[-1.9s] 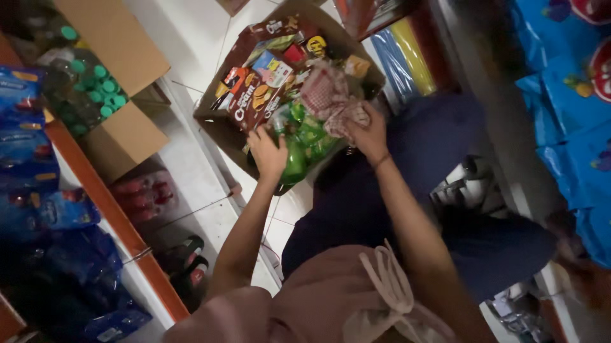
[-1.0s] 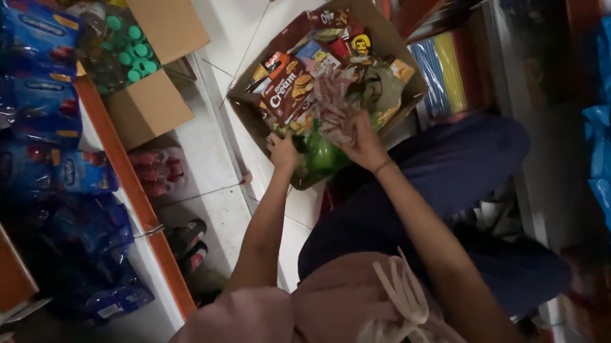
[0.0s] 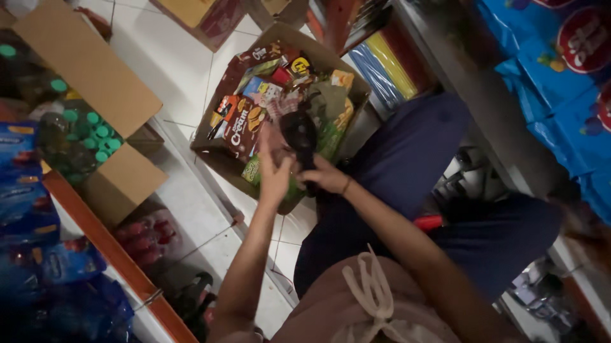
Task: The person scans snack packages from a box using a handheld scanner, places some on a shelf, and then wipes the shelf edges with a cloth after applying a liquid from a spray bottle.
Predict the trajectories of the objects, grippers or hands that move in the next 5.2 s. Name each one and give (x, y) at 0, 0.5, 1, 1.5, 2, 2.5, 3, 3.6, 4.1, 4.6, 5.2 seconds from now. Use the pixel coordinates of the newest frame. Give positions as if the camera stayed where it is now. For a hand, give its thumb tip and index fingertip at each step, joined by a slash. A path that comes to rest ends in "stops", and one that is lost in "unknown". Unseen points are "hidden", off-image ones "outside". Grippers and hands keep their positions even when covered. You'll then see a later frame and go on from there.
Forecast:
black handheld barcode scanner: (301, 138) (303, 125) (290, 132) (346, 132) (442, 144) (461, 131) (483, 159) (502, 189) (514, 169) (568, 122) (561, 55)
green-and-orange Sari Gandum pack: (334, 103) (343, 112) (339, 128) (429, 144) (581, 166) (610, 169) outside (591, 223) outside outside outside
left hand: (288, 158)/(264, 128) (310, 141)/(303, 129) (298, 148)/(294, 136) (346, 157)/(355, 130) (439, 182)/(465, 129) (454, 167)/(479, 108) (473, 199)/(499, 135) (490, 219)/(512, 173) (495, 201)/(516, 176) (534, 158)/(558, 135) (538, 98)/outside
right hand: (299, 178)/(291, 166) (332, 140)/(330, 132) (328, 124)/(331, 124) (393, 169)/(395, 153) (471, 187)/(498, 174) (512, 336)/(505, 287) (512, 339)/(475, 295) (558, 259)/(557, 223) (549, 254)/(584, 239) (522, 237)/(582, 216) (575, 151)/(593, 123)

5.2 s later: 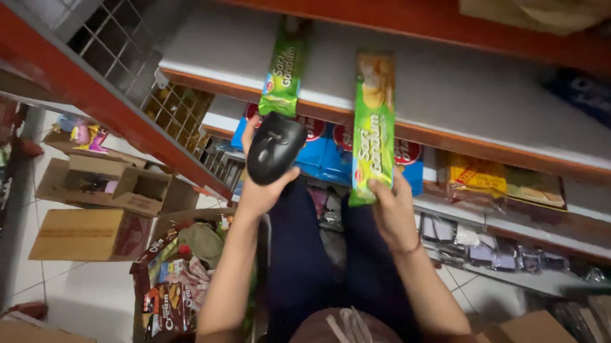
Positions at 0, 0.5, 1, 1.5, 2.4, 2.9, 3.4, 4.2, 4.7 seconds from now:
black handheld barcode scanner: (276, 149) (309, 136) (295, 156) (257, 155) (222, 266) (222, 267) (220, 261) (195, 249) (300, 236)
green-and-orange Sari Gandum pack: (373, 129) (357, 120) (352, 120) (319, 63) stops
green-and-orange Sari Gandum pack: (254, 284) (254, 284) (254, 284) (254, 284) (254, 284) (187, 270) (161, 277) (183, 252) (285, 192)
left hand: (300, 171)/(260, 118) (317, 150)/(312, 123) (313, 163)/(309, 144) (281, 177)/(260, 156) (235, 272)/(231, 266) (234, 271)/(230, 266) (233, 264)/(230, 257) (206, 256)/(212, 221) (309, 252)/(303, 240)
right hand: (369, 182)/(370, 156) (359, 152)/(368, 130) (345, 155)/(359, 126) (362, 144)/(375, 118) (248, 225)/(249, 212) (262, 218)/(264, 213) (261, 230)/(252, 217) (274, 245)/(269, 230) (335, 208)/(324, 191)

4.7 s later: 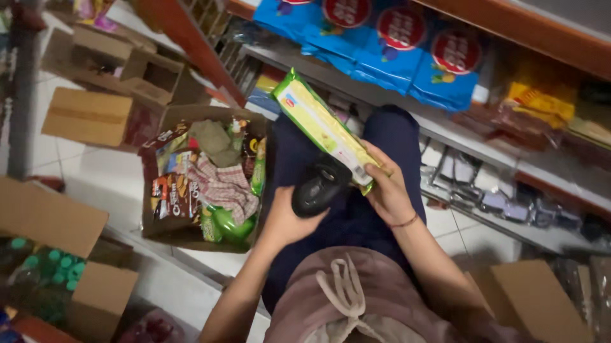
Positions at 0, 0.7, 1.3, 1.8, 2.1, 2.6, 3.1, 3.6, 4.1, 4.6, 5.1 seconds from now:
red-and-white checkered cloth: (224, 186) (224, 186) (224, 186) (224, 186) (224, 186) (224, 186) (224, 186) (224, 186) (224, 186) (239, 191) (240, 179)
black handheld barcode scanner: (320, 188) (273, 167) (310, 213) (362, 223) (401, 169) (410, 27) (398, 27) (330, 130) (217, 220) (228, 210) (234, 223)
green-and-orange Sari Gandum pack: (325, 131) (361, 166) (361, 150) (432, 108) (503, 24) outside outside hidden hidden hidden hidden
left hand: (327, 208)/(322, 193) (287, 197)/(294, 142) (338, 227)/(337, 179) (370, 222)/(378, 191) (423, 177)/(424, 136) (444, 46)/outside (416, 56)/outside (346, 151)/(338, 138) (234, 222)/(233, 221) (241, 217)/(241, 212) (250, 232)/(213, 226)
right hand: (367, 165)/(357, 143) (387, 208)/(400, 181) (393, 174)/(381, 166) (410, 134)/(415, 114) (452, 95)/(462, 56) (488, 21)/outside (476, 14)/outside (478, 56)/(498, 31) (264, 176)/(257, 168) (242, 195)/(239, 166) (260, 184)/(250, 173)

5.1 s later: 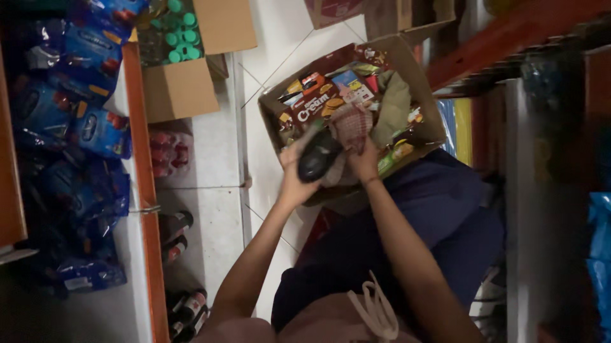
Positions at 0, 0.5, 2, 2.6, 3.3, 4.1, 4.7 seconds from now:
red-and-white checkered cloth: (348, 129) (354, 135) (272, 98) stops
black handheld barcode scanner: (319, 157) (288, 130) (315, 134) (307, 122) (364, 158) (426, 249) (487, 262)
green spray bottle: (304, 146) (273, 116) hidden hidden hidden hidden hidden
green-and-brown Sari Gandum pack: hidden hidden (339, 131) (336, 133) (384, 166) (462, 241) (521, 302)
left hand: (320, 177)/(303, 142) (302, 141)/(277, 130) (310, 154)/(312, 124) (309, 142)/(305, 128) (363, 192)/(371, 171) (412, 273)/(440, 249) (475, 286)/(484, 282)
right hand: (353, 147)/(355, 131) (356, 152)/(360, 139) (346, 125)/(351, 119) (338, 137)/(339, 135) (389, 215)/(401, 184) (488, 303)/(495, 276) outside

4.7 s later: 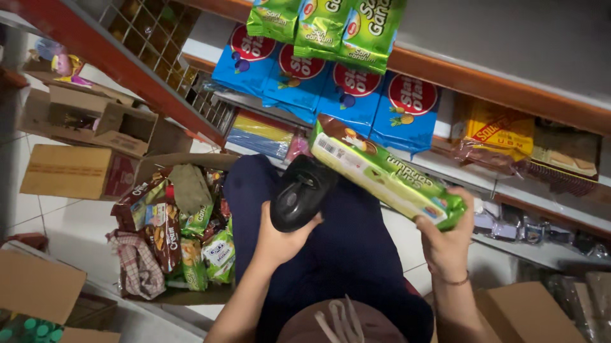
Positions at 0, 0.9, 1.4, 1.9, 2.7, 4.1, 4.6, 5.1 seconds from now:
black handheld barcode scanner: (302, 194) (349, 146) (326, 94) (328, 104) (194, 226) (145, 242) (125, 242) (194, 204)
green-and-brown Sari Gandum pack: (384, 173) (421, 129) outside outside hidden hidden hidden hidden
green-and-orange Sari Gandum pack: hidden hidden hidden hidden (222, 213) (190, 201) (213, 209) (282, 185)
left hand: (319, 216)/(319, 207) (374, 191)/(373, 147) (354, 119)/(311, 41) (347, 137)/(302, 62) (205, 230)/(205, 228) (164, 249)/(160, 233) (135, 257)/(149, 211) (204, 218)/(207, 183)
right hand: (418, 218)/(446, 189) (422, 218)/(418, 172) (433, 82)/(439, 52) (437, 57)/(425, 41) (204, 192)/(199, 182) (196, 185)/(196, 164) (277, 187)/(270, 184) (324, 181)/(310, 178)

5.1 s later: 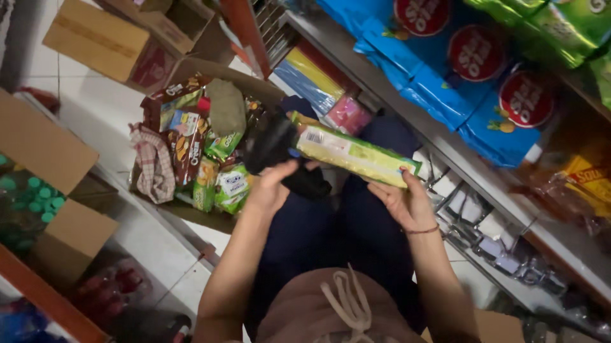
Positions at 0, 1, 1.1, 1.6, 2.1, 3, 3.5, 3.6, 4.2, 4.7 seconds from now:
black handheld barcode scanner: (277, 148) (321, 149) (323, 145) (351, 185) (446, 147) (443, 148) (227, 160) (199, 163) (198, 169) (211, 164)
green-and-orange Sari Gandum pack: (355, 154) (371, 151) (362, 151) (391, 156) (565, 125) (582, 73) hidden hidden hidden hidden
green Sari Gandum pack: (224, 145) (224, 145) (224, 145) (224, 145) (224, 145) (224, 145) (224, 145) (224, 145) (224, 144) (234, 164)
left hand: (288, 167)/(291, 128) (337, 180)/(342, 144) (337, 179)/(343, 143) (369, 221)/(383, 176) (461, 190)/(486, 79) (448, 188)/(467, 108) (249, 179)/(242, 167) (219, 179)/(214, 171) (212, 182)/(208, 176) (223, 177)/(215, 170)
right hand: (403, 167)/(385, 157) (375, 203)/(391, 186) (369, 207)/(372, 196) (411, 235)/(424, 193) (527, 199)/(556, 183) (553, 128)/(584, 113) (331, 162)/(334, 151) (287, 156)/(283, 148) (228, 158)/(231, 151) (222, 169)/(227, 154)

